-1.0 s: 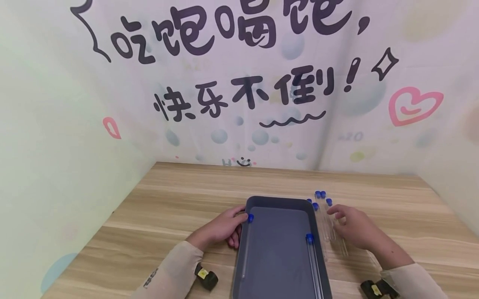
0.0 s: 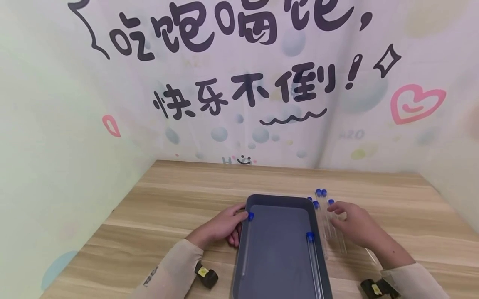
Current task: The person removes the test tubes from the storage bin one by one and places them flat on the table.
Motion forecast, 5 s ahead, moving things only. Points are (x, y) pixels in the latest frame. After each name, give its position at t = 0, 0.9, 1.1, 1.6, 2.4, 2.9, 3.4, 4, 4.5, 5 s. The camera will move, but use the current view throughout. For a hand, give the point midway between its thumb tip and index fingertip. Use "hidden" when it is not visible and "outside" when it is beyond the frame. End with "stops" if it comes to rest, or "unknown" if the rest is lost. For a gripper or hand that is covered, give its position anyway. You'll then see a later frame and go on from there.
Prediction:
right hand: (326, 215) (324, 217) (323, 217) (323, 217) (325, 219) (324, 218) (303, 215) (271, 208) (256, 210) (251, 220)

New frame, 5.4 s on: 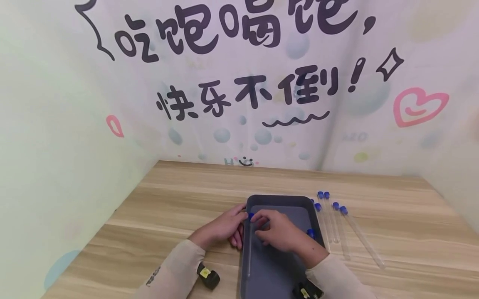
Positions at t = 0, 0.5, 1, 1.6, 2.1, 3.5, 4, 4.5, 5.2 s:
clear test tube with blue cap: (250, 246) (250, 246) (250, 246) (250, 245) (249, 243) (256, 229) (257, 226) (258, 227) (259, 221)
right hand: (253, 227) (252, 230) (251, 233) (251, 228) (250, 229) (253, 218) (254, 216) (254, 217) (255, 211)

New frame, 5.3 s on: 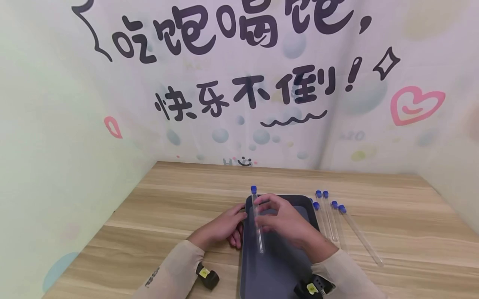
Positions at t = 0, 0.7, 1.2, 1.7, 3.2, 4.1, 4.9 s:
clear test tube with blue cap: (257, 220) (267, 211) (279, 206) (306, 209) (323, 230) stops
right hand: (254, 210) (263, 201) (275, 197) (302, 199) (315, 213) (291, 229) (292, 226)

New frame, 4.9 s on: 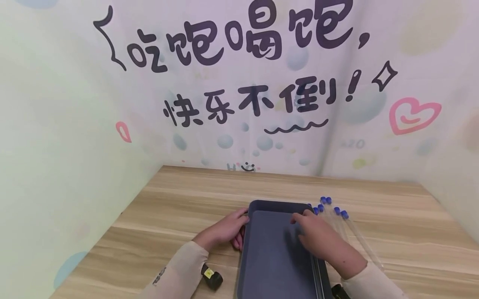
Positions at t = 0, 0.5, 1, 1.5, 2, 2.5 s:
clear test tube with blue cap: (317, 273) (317, 273) (306, 269) (305, 268) (314, 257) (337, 245)
right hand: (295, 229) (295, 236) (289, 235) (288, 235) (301, 220) (323, 209)

